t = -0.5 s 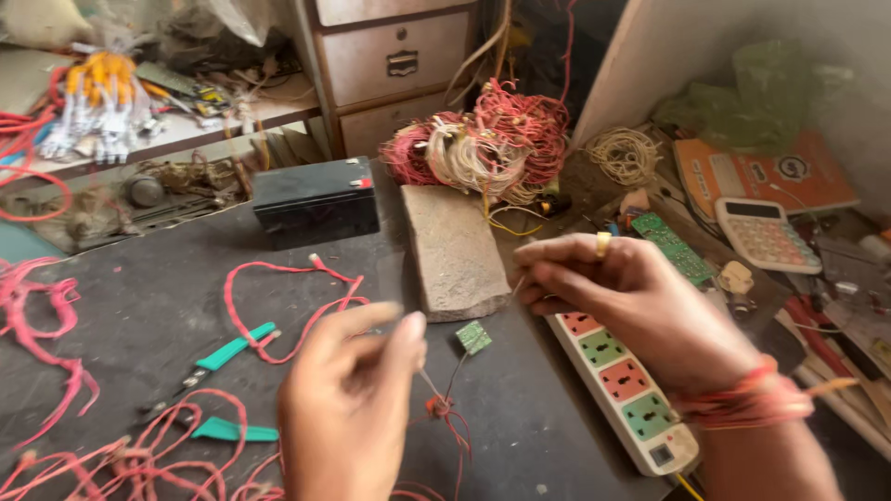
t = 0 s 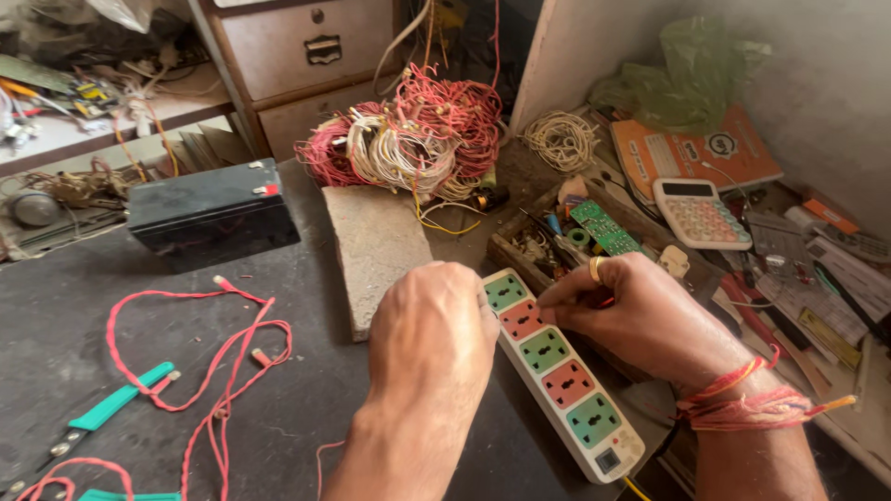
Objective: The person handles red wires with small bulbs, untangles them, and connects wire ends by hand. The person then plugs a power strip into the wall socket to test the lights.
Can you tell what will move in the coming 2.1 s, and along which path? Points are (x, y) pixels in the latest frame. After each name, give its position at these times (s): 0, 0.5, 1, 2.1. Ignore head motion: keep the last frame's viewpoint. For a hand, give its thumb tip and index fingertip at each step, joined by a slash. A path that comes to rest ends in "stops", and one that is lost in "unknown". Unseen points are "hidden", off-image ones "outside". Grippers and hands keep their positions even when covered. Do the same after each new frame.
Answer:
small green circuit board with wire leads: (396, 358) (394, 351) (398, 348) (417, 351)
left hand: (476, 310)/(472, 309) (476, 301)/(480, 314) (488, 306)/(481, 302) outside

